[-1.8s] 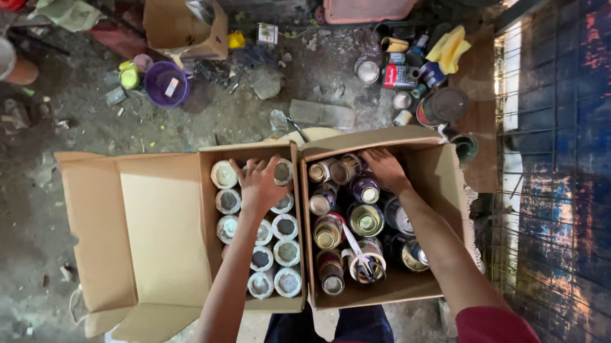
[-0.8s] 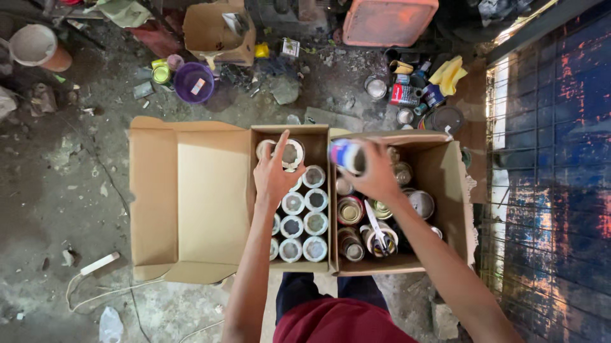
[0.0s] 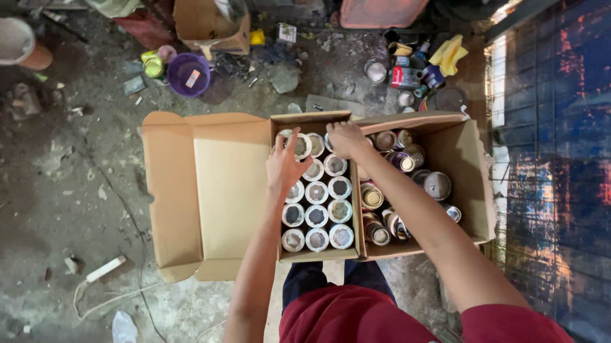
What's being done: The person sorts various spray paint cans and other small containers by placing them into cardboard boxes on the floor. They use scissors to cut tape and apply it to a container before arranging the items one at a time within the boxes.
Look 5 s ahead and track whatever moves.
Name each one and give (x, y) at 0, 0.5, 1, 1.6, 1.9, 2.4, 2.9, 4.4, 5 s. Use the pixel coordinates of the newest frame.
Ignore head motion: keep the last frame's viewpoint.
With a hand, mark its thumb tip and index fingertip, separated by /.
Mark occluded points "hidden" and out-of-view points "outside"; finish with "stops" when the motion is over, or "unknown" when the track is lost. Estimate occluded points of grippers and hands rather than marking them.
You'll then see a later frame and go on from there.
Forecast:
white-rimmed can with dark label: (299, 146) (304, 145) (300, 155) (297, 184) (296, 166) (306, 135) (291, 137) (278, 125) (278, 125)
cardboard box with hinged lid: (305, 188) (305, 188) (305, 188) (305, 188) (305, 188) (305, 188) (305, 188) (301, 183) (275, 198)
left hand: (311, 158)/(296, 127) (309, 159)/(298, 130) (308, 167)/(293, 138) (304, 191)/(291, 164) (301, 173)/(287, 144) (313, 143)/(299, 113) (301, 143)/(282, 118) (285, 253)/(277, 254) (221, 227)/(218, 219)
right hand: (337, 145)/(331, 128) (315, 148)/(328, 124) (306, 167)/(312, 139) (329, 201)/(330, 165) (329, 205)/(332, 178) (326, 203)/(330, 181) (327, 203)/(331, 183) (322, 106)/(311, 96) (329, 138)/(333, 127)

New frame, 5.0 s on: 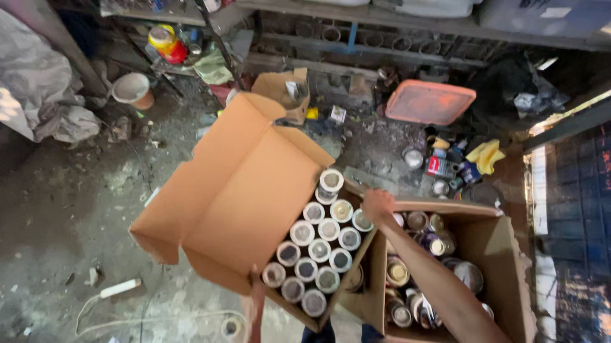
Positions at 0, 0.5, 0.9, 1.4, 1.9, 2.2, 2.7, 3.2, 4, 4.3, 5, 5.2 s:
cardboard box with hinged lid: (307, 246) (306, 242) (308, 237) (310, 242) (309, 238) (306, 237) (308, 239) (305, 233) (314, 241) (329, 249) (331, 239) (322, 239)
left hand: (255, 262)/(252, 256) (260, 260)/(255, 258) (259, 263)/(255, 260) (256, 272)/(251, 266) (256, 278)/(250, 270) (258, 283)/(253, 274) (242, 306)/(238, 290) (246, 285)/(238, 279) (254, 276)/(247, 268) (274, 292)/(268, 285) (301, 295)/(291, 284) (300, 298)/(297, 290)
right hand: (364, 202)/(369, 193) (364, 200)/(360, 181) (338, 163)/(341, 154) (354, 179)/(358, 180) (347, 167)/(343, 162) (348, 169)/(343, 161) (344, 173)/(345, 169) (348, 169)/(351, 166) (372, 195)/(364, 182) (375, 194)/(375, 177) (375, 229)/(382, 215) (403, 268)/(416, 256)

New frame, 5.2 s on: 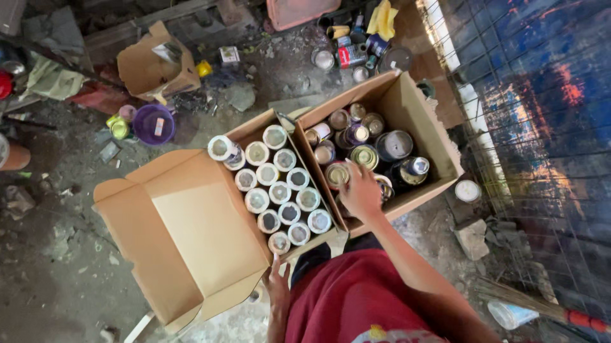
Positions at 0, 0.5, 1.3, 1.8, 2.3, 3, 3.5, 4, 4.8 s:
small can with cream lid: (359, 134) (359, 134) (359, 134) (359, 134) (359, 134) (359, 134) (359, 134) (370, 128) (343, 124)
small can with brown lid: (339, 119) (339, 119) (339, 119) (346, 118) (366, 107) (381, 110) (380, 108) (384, 103) (358, 116)
left hand: (275, 258)/(270, 252) (317, 229)/(305, 214) (344, 178)/(335, 162) (348, 165)/(341, 148) (354, 167)/(349, 147) (347, 128)/(348, 113) (351, 138)/(363, 114) (373, 136)/(374, 120) (347, 129)/(342, 116)
right hand: (340, 185)/(346, 167) (362, 153)/(366, 126) (358, 130)/(369, 110) (341, 126)/(360, 104) (359, 112)/(376, 108) (375, 116)/(393, 107) (371, 112)/(392, 104) (378, 113)/(394, 110) (361, 110)/(376, 101)

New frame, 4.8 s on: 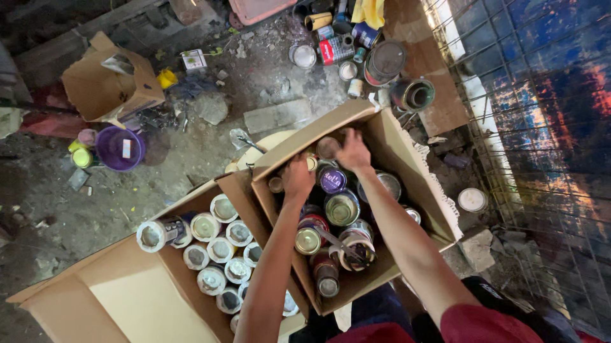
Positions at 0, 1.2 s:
right hand: (329, 143)/(348, 129) (355, 162)/(363, 142)

